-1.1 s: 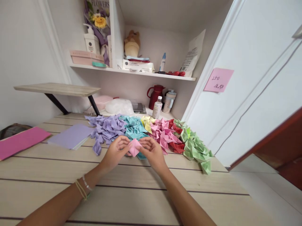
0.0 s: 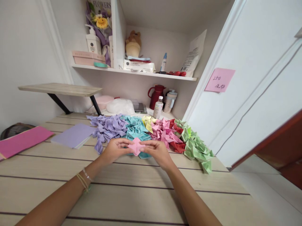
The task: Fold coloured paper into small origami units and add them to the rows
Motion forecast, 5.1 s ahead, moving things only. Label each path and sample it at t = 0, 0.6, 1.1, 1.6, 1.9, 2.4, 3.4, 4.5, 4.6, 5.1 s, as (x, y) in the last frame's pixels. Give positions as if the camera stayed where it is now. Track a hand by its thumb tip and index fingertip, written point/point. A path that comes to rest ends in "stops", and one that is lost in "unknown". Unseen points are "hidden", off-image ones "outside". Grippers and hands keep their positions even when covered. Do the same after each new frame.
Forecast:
light pink folded origami piece: (136, 147) (135, 148) (134, 148) (137, 143) (137, 143) (138, 145) (137, 153) (135, 143) stops
left hand: (133, 152)/(133, 145) (132, 146)/(132, 148) (131, 143)/(131, 141) (134, 148)/(135, 139) (134, 147)/(134, 140) (133, 149)/(133, 145) (136, 150)/(137, 148) (131, 145)/(134, 147) (130, 143)/(134, 148) (135, 147)/(136, 138)
right hand: (142, 151)/(140, 144) (140, 149)/(140, 145) (137, 154)/(138, 146) (142, 147)/(141, 141) (142, 147)/(142, 139) (143, 147)/(146, 142) (139, 150)/(138, 145) (142, 147)/(141, 145) stops

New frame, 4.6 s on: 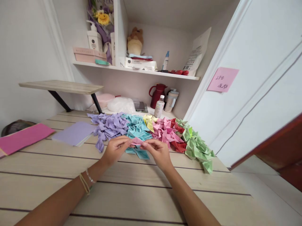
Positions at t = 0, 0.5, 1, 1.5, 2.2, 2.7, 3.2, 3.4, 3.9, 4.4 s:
light pink folded origami piece: (136, 143) (138, 143) (136, 145) (137, 145) (138, 147) (138, 154) (134, 151) (138, 147) (135, 145) (136, 143)
left hand: (132, 142)/(135, 146) (136, 146)/(137, 137) (135, 145)/(134, 146) (137, 147)/(135, 146) (137, 147)/(139, 147) (139, 150)/(138, 154) (134, 142)/(133, 144) (137, 146)/(138, 141) (137, 147)/(135, 144) (136, 143)/(134, 136)
right hand: (144, 145)/(143, 145) (144, 144)/(143, 143) (141, 148)/(139, 142) (141, 149)/(138, 143) (145, 148)/(139, 145) (141, 149)/(139, 151) (137, 151)/(136, 152) (142, 147)/(140, 147) (139, 148)/(142, 145) (146, 144)/(146, 143)

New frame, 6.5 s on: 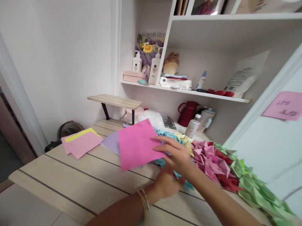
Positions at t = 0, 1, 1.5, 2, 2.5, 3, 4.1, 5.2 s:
magenta paper sheet: (138, 144) (189, 166) (187, 162) (192, 167) (193, 162) (196, 169) (198, 174) (198, 186)
left hand: (186, 174)/(184, 165) (178, 161)/(168, 147) (187, 171)/(186, 173) (187, 169)/(188, 170) (188, 174)/(183, 163) (184, 168)/(181, 166) (184, 169)/(182, 168) (188, 173)/(185, 170)
right hand: (159, 152)/(154, 151) (198, 181)/(195, 170) (196, 176)/(200, 179) (196, 176)/(193, 166) (204, 174)/(203, 175) (202, 173)/(197, 163) (202, 178)/(202, 157) (199, 184)/(194, 177)

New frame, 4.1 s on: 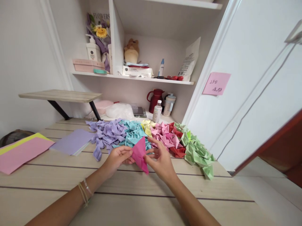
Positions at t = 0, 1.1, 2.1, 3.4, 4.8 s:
magenta paper sheet: (140, 154) (138, 165) (138, 152) stops
left hand: (134, 153)/(134, 153) (135, 156)/(134, 154) (132, 151)/(133, 150) (133, 156)/(137, 148) (136, 159)/(137, 151)
right hand: (144, 157)/(149, 139) (143, 163)/(140, 158) (148, 152)/(146, 152) (144, 156)/(141, 149) (142, 157)/(140, 150)

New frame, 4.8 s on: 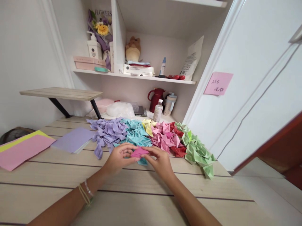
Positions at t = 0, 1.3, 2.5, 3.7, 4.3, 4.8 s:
light pink paper sheet: (25, 151) (25, 151) (25, 151) (25, 151) (21, 150) (76, 139)
left hand: (137, 157)/(138, 150) (138, 156)/(138, 151) (132, 148)/(131, 149) (141, 161)/(142, 160) (140, 164)/(143, 164) unknown
right hand: (143, 156)/(141, 149) (143, 155)/(142, 154) (139, 160)/(140, 153) (156, 139)/(155, 130) (21, 163)/(7, 159) (102, 139)/(94, 141)

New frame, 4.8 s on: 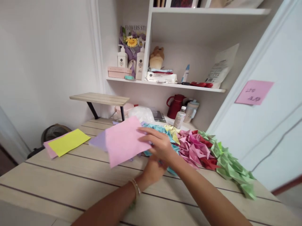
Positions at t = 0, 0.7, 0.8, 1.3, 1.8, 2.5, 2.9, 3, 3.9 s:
light pink paper sheet: (127, 141) (168, 151) (167, 149) (166, 141) (178, 147) (172, 149) (176, 154) (175, 158) (175, 161)
right hand: (144, 142)/(138, 143) (180, 155)/(180, 152) (179, 153)/(182, 152) (180, 147)/(182, 140) (187, 159)/(182, 153) (180, 164)/(179, 154) (178, 169)/(176, 156) (179, 170)/(176, 154) (183, 164)/(178, 152)

